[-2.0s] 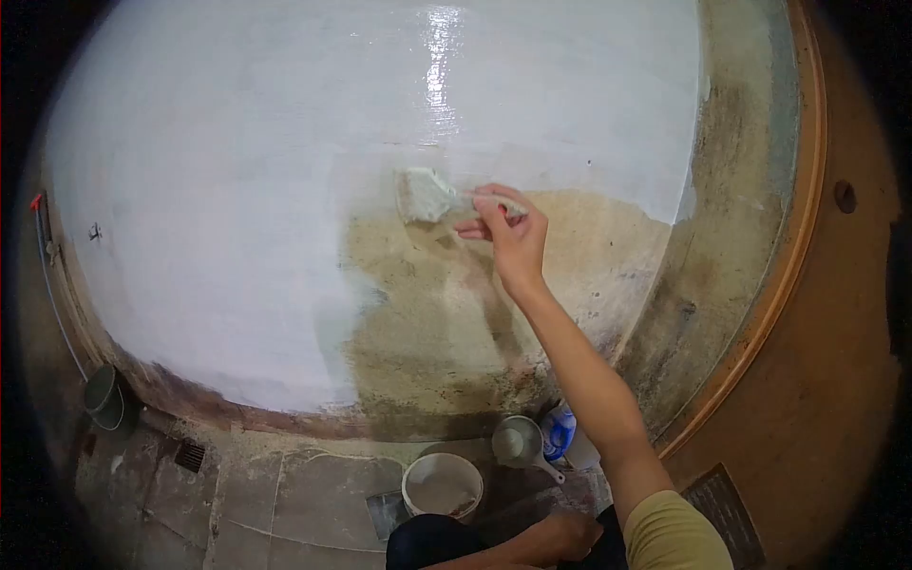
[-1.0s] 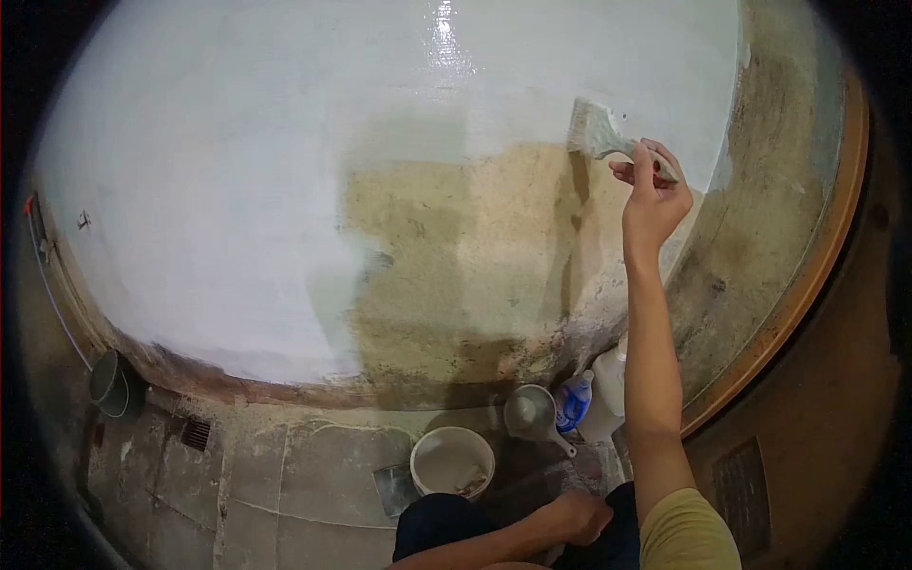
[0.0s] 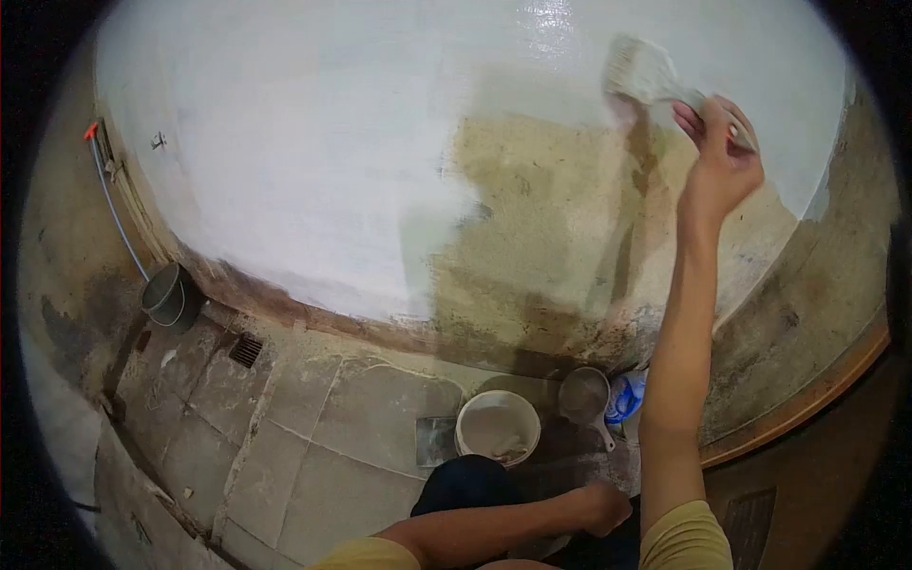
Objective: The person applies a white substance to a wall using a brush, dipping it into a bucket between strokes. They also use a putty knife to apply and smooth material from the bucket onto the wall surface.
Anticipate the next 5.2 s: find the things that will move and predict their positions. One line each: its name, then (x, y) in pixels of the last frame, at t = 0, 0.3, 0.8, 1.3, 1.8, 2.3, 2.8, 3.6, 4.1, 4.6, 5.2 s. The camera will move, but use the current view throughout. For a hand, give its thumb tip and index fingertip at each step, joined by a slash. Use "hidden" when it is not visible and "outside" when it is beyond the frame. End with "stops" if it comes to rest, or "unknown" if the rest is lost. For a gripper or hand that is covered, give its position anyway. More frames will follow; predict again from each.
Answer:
wide paintbrush coated in white paint: (664, 83) (553, 64) (754, 141) (697, 101) (806, 177) (700, 89) (813, 183) (676, 104) (675, 119) (432, 195) (562, 360)
left hand: (601, 521)/(606, 517) (596, 514)/(604, 507) (614, 516)/(613, 502) (619, 516)/(616, 505) (607, 521)/(606, 516) (623, 518)/(623, 510) (617, 528)/(610, 514) (609, 522)/(614, 518) (608, 530)/(618, 523) (612, 488)/(610, 479) (566, 356)/(548, 358)
right hand: (711, 100)/(710, 94) (598, 55)/(591, 52) (787, 160)/(785, 155) (742, 109)/(736, 104) (813, 178)/(817, 172) (726, 85)/(720, 83) (836, 190)/(834, 184) (719, 110)/(709, 110) (678, 89)/(686, 85) (434, 228)/(433, 208) (585, 355)/(580, 339)

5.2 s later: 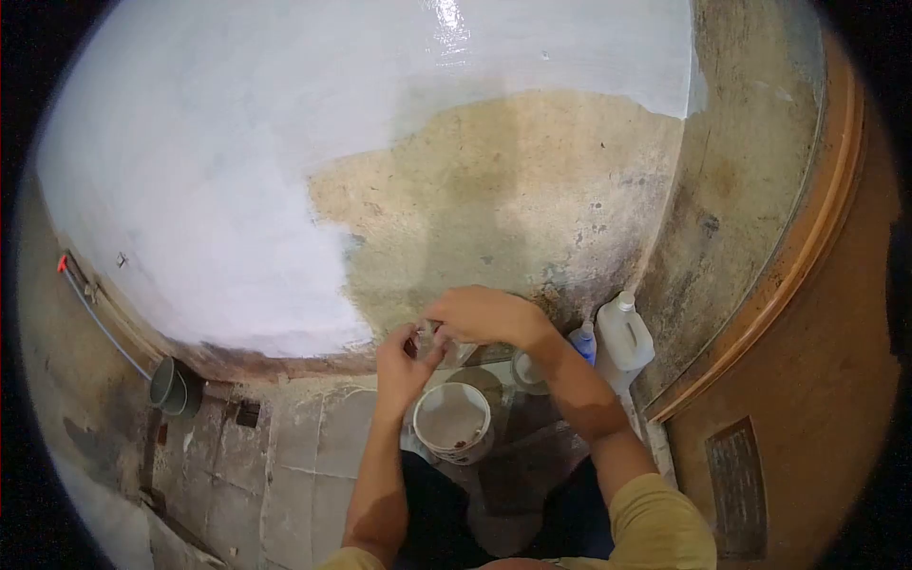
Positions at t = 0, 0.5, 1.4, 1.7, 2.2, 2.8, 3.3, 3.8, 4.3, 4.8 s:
wide paintbrush coated in white paint: (428, 342) (467, 384) (458, 415) (460, 414) (460, 415) (456, 413) (466, 419) (456, 412) (398, 334) (312, 208)
left hand: (435, 338)/(420, 344) (465, 358)/(453, 352) (463, 409)/(456, 406) (466, 408)/(459, 401) (463, 408)/(457, 403) (456, 408)/(449, 404) (463, 420)/(454, 415) (452, 406)/(448, 409) (353, 331)/(371, 339) (284, 222)/(294, 219)
right hand: (440, 333)/(436, 320) (457, 341)/(449, 337) (527, 275)/(531, 266) (544, 259)/(550, 252) (591, 238)/(596, 233) (566, 241)/(577, 240) (562, 244)/(575, 242) (580, 232)/(589, 229) (574, 223)/(582, 223) (584, 223)/(593, 223)

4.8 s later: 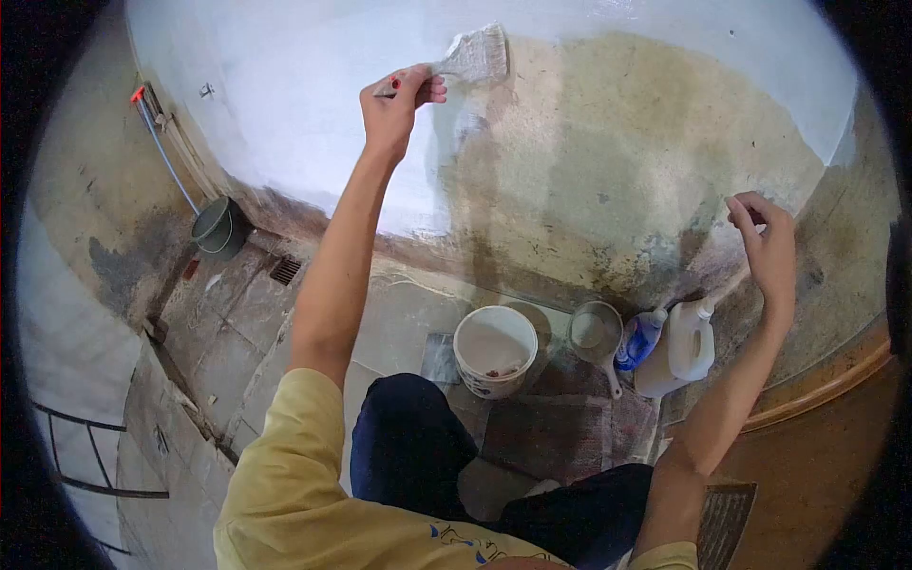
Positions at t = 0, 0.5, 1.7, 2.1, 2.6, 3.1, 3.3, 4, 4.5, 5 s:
wide paintbrush coated in white paint: (456, 61) (383, 69) (509, 65) (409, 61) (521, 74) (406, 60) (520, 73) (496, 47) (393, 47) (593, 63)
left hand: (420, 63)/(430, 67) (373, 72)/(382, 75) (501, 72)/(503, 71) (392, 59)/(398, 59) (507, 78)/(510, 82) (397, 66)/(403, 61) (504, 86)/(505, 80) (497, 61)/(497, 55) (376, 42)/(384, 44) (579, 74)/(579, 70)
right hand: (733, 198)/(737, 205) (736, 198)/(741, 207) (738, 190)/(743, 200) (753, 205)/(758, 213) (733, 196)/(738, 203) (739, 194)/(743, 202) (713, 191)/(719, 199) (720, 195)/(729, 203) (719, 196)/(725, 201) (712, 196)/(718, 202)

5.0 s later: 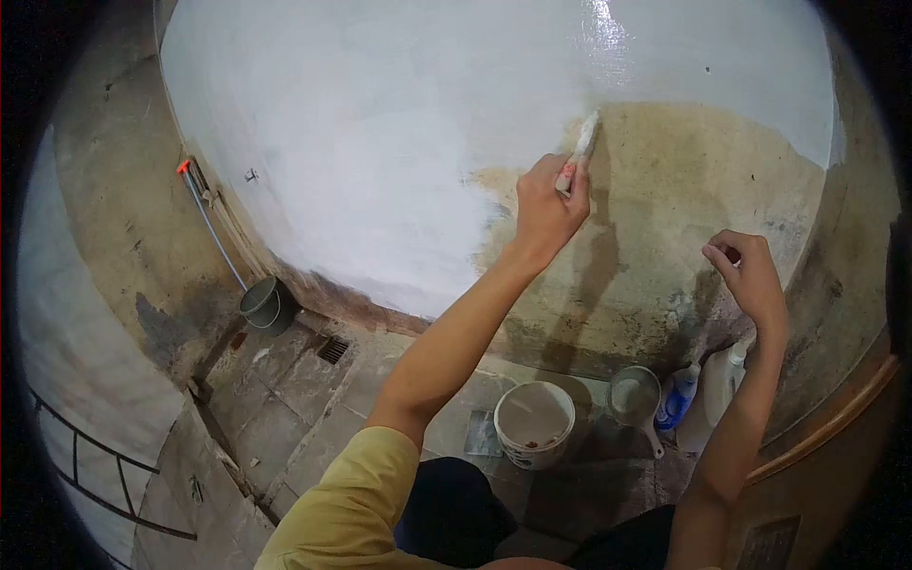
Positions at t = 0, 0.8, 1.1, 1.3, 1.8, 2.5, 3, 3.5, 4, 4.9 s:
wide paintbrush coated in white paint: (583, 147) (542, 144) (606, 271) (555, 364) (547, 418) (524, 388) (479, 368) (501, 289) (606, 133) (573, 137)
left hand: (573, 160)/(572, 156) (543, 154)/(540, 150) (597, 271)/(595, 277) (559, 345)/(549, 357) (553, 417)/(539, 414) (496, 374)/(499, 380) (449, 377)/(464, 379) (458, 309)/(475, 307) (577, 127)/(581, 134) (575, 142)/(565, 139)
right hand: (710, 247)/(719, 250) (730, 248)/(738, 253) (746, 251)/(753, 254) (759, 253)/(762, 247) (778, 268)/(785, 270) (768, 261)/(771, 267) (765, 247)/(769, 262) (782, 246)/(787, 254) (807, 212)/(801, 220) (803, 206)/(796, 221)

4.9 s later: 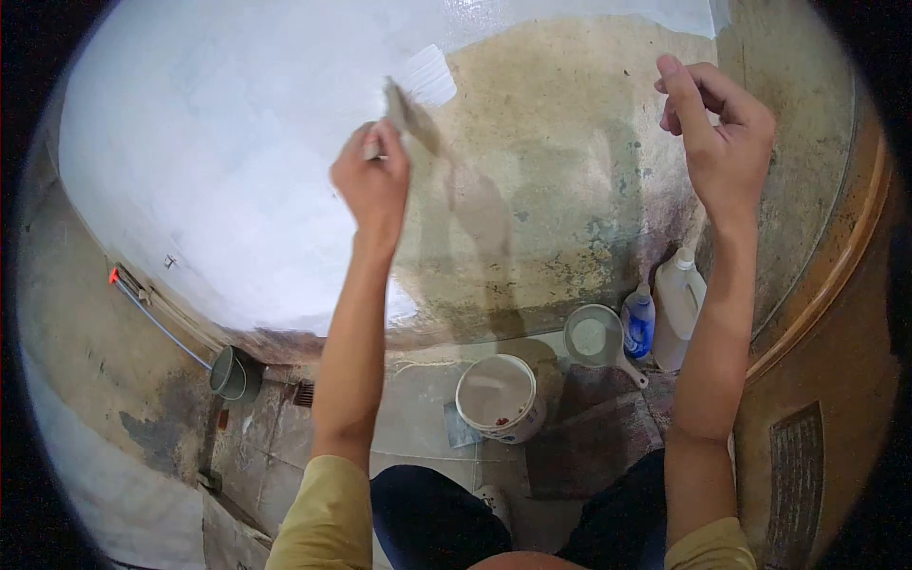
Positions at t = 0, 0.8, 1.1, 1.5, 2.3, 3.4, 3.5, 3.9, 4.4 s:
wide paintbrush coated in white paint: (385, 114) (366, 145) (462, 127) (344, 136) (474, 66) (459, 73) (381, 109) (375, 110) (363, 117)
left hand: (386, 119)/(381, 120) (366, 152)/(367, 149) (462, 137)/(460, 141) (330, 145)/(335, 144) (461, 63)/(466, 73) (455, 75)/(452, 74) (370, 114)/(371, 110) (387, 116)/(384, 126) (358, 129)/(355, 118)
right hand: (662, 64)/(666, 89) (671, 54)/(669, 85) (669, 51)/(670, 84) (695, 56)/(688, 88) (684, 66)/(683, 97) (703, 61)/(699, 92) (708, 65)/(701, 94) (669, 64)/(673, 99) (654, 59)/(657, 97)

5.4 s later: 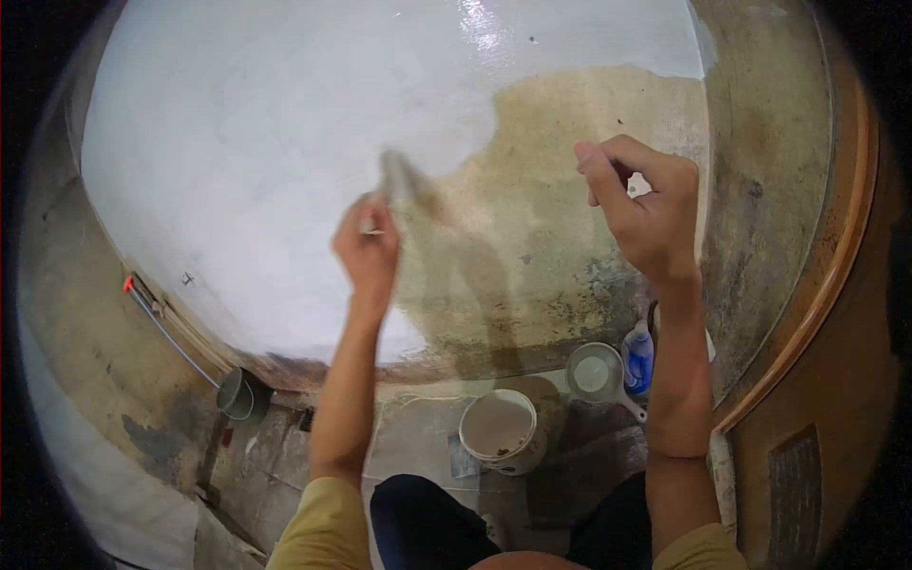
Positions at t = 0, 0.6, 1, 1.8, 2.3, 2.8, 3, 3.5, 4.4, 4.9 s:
wide paintbrush coated in white paint: (383, 187) (411, 148) (521, 166) (483, 213) (496, 389) (507, 421) (508, 429) (504, 412) (472, 363) (488, 256)
left hand: (380, 197)/(377, 192) (426, 157)/(419, 156) (528, 183)/(524, 179) (490, 233)/(483, 225) (498, 364)/(495, 370) (502, 422)/(496, 415) (502, 427)/(496, 419) (502, 399)/(497, 397) (450, 327)/(454, 339) (441, 257)/(455, 263)
right hand: (590, 145)/(599, 170) (602, 139)/(615, 163) (596, 133)/(602, 160) (589, 150)/(606, 167) (585, 180)/(600, 208) (572, 172)/(585, 196) (552, 192)/(573, 209) (560, 172)/(579, 191) (597, 161)/(610, 181) (599, 157)/(617, 169)

